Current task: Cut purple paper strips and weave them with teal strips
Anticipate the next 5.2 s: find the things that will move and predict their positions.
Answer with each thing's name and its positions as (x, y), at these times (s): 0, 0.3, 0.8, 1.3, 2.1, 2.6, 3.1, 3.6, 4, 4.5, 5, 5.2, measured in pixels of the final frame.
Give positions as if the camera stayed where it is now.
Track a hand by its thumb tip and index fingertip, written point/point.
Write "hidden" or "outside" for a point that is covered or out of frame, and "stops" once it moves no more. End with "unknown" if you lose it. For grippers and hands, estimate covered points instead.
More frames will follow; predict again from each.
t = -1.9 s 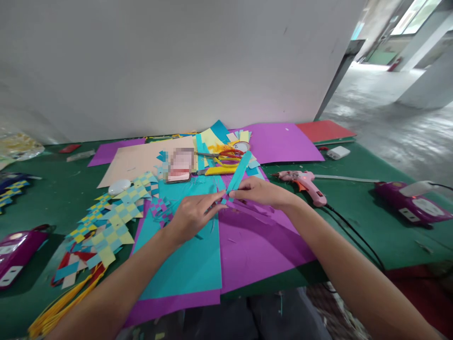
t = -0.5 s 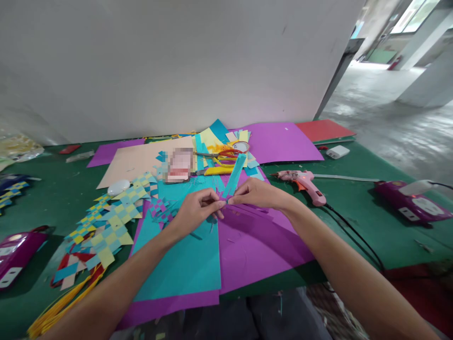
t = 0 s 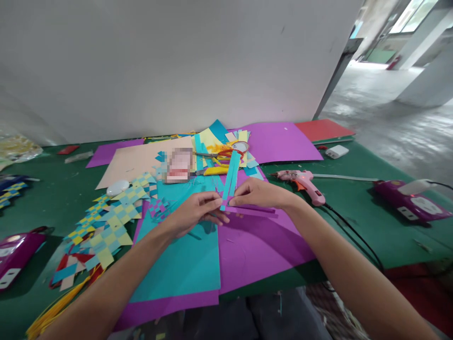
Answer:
woven teal and purple paper strips: (226, 203) (226, 206) (226, 209) (225, 205) (226, 202) (228, 198) (227, 192) (224, 195) stops
left hand: (226, 200)/(222, 208) (226, 206)/(220, 212) (228, 209)/(222, 209) (231, 207)/(219, 210) (229, 206)/(220, 209) (229, 211)/(225, 193) (221, 203)/(219, 194) (222, 195)/(220, 195) (227, 198)/(221, 205) (224, 196)/(219, 203) stops
right hand: (230, 203)/(251, 203) (230, 210)/(252, 206) (229, 211)/(249, 212) (231, 203)/(250, 204) (225, 197)/(241, 200) (227, 190)/(235, 193) (227, 179)/(241, 186) (225, 185)/(232, 192) (223, 186)/(236, 195) (222, 193)/(234, 198) (222, 191)/(226, 198) (224, 195)/(231, 203)

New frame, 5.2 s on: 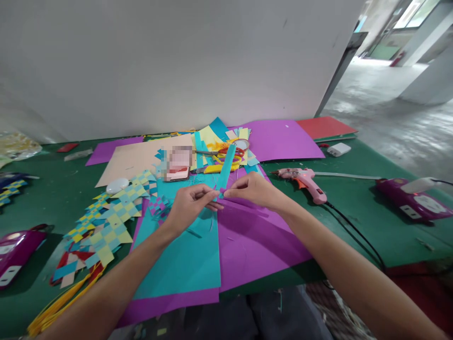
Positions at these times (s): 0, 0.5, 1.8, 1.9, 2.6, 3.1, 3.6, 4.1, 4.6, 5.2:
woven teal and purple paper strips: (221, 195) (223, 197) (221, 198) (221, 199) (219, 205) (201, 182) (189, 176) (170, 170) (163, 162) (189, 177)
left hand: (224, 192)/(218, 199) (224, 195)/(219, 200) (233, 208)/(208, 205) (232, 207)/(209, 206) (227, 205)/(214, 208) (208, 181)/(203, 185) (197, 176)/(189, 183) (178, 166)/(174, 173) (169, 161)/(166, 167) (198, 176)/(189, 182)
right hand: (224, 193)/(231, 201) (227, 198)/(236, 204) (231, 208)/(240, 213) (232, 208)/(239, 213) (229, 218)/(237, 222) (228, 178)/(221, 174) unknown

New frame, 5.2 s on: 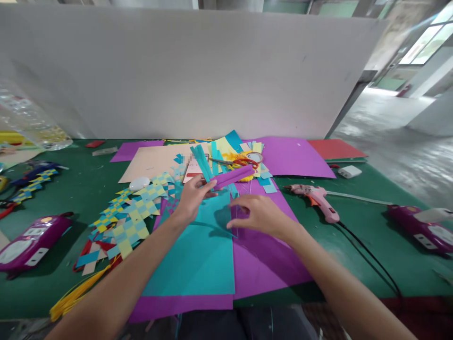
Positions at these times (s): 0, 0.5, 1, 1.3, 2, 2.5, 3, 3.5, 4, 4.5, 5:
woven teal and purple paper strips: (212, 181) (208, 177) (214, 180) (213, 182) (225, 191) (227, 192) (227, 190) (221, 184) stops
folded teal paper strip: hidden (231, 194) (236, 183) (236, 183) (238, 181) (238, 179) (240, 178) (238, 183) (238, 184) (238, 185) (235, 188)
left hand: (221, 182)/(211, 186) (214, 176)/(207, 178) (222, 182)/(214, 180) (224, 184)/(215, 180) (234, 195)/(232, 194) (235, 192)/(233, 197) (236, 192)/(232, 199) (229, 186)/(227, 191) (229, 187)/(222, 195) (230, 187)/(224, 192) (226, 181)/(222, 187)
right hand: (228, 224)/(230, 210) (241, 197)/(245, 201) (249, 186)/(241, 183) (251, 185)/(248, 191) (245, 189)/(245, 196) (242, 186)/(250, 202) (245, 183)/(250, 200) (248, 189)/(255, 201) (247, 190)/(255, 202) (247, 191)/(256, 204) (244, 189)/(247, 202)

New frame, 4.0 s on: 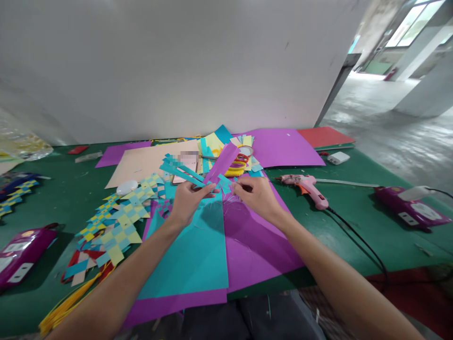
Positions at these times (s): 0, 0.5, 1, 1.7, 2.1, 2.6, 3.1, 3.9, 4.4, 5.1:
woven teal and purple paper strips: (209, 182) (210, 183) (208, 181) (207, 182) (205, 182) (205, 182) (215, 188) (205, 179) (211, 185) (217, 191)
folded teal paper strip: (225, 180) (226, 181) (223, 185) (223, 187) (221, 185) (221, 186) (210, 175) (199, 172) (210, 179) (214, 173)
left hand: (217, 184)/(210, 193) (217, 184)/(212, 189) (212, 178)/(209, 185) (211, 178)/(211, 187) (209, 177)/(210, 187) (209, 177)/(206, 188) (218, 186)/(216, 193) (207, 176)/(207, 184) (215, 180)/(208, 192) (222, 186)/(221, 192)
right hand: (235, 186)/(243, 197) (235, 187)/(244, 199) (232, 185)/(236, 197) (231, 186)/(228, 194) (229, 188)/(226, 191) (231, 188)/(227, 190) (222, 187)/(228, 205) (219, 191)/(222, 196) (218, 196)/(219, 200) (220, 199)/(224, 182)

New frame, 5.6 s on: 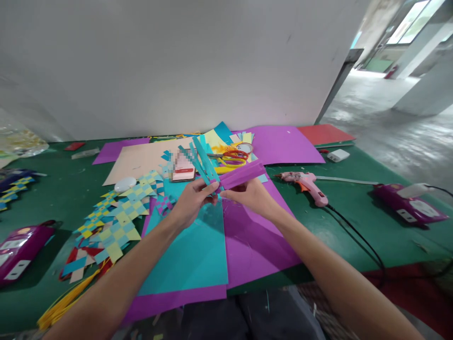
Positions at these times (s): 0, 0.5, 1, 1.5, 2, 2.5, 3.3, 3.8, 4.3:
folded teal paper strip: (211, 168) (213, 163) (219, 161) (220, 161) (217, 163) (226, 158) (226, 161) (241, 204) (238, 200)
left hand: (222, 183)/(216, 192) (225, 186)/(222, 197) (225, 189)/(222, 200) (226, 190)/(222, 201) (228, 193)/(222, 204) (214, 176)/(219, 190) (217, 179)/(214, 193) (220, 184)/(218, 178) (210, 176)/(214, 181)
right hand: (220, 192)/(231, 194) (226, 184)/(228, 188) (226, 182)/(234, 188) (229, 175)/(229, 179) (226, 180)/(228, 185) (229, 178)/(231, 179) (226, 182)/(230, 183) (230, 178)/(232, 183) (223, 193)/(230, 198)

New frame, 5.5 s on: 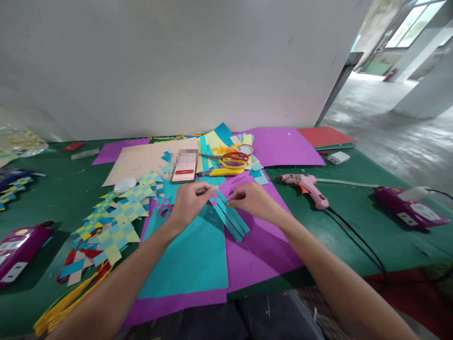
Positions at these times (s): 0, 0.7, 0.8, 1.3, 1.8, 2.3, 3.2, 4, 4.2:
folded teal paper strip: (236, 213) (241, 215) (241, 213) (239, 206) (235, 200) (245, 188) (243, 189) (247, 188) (246, 188)
left hand: (216, 188)/(216, 195) (219, 192)/(215, 200) (219, 192)/(215, 199) (226, 192)/(223, 192) (232, 199)/(230, 204) (233, 205)/(209, 211) (233, 206)/(211, 212) (232, 206)/(220, 214) (232, 206)/(220, 215)
right hand: (227, 203)/(232, 209) (232, 206)/(239, 212) (232, 205)/(238, 211) (230, 196)/(238, 201) (230, 188)/(235, 189) (240, 181)/(240, 179) stops

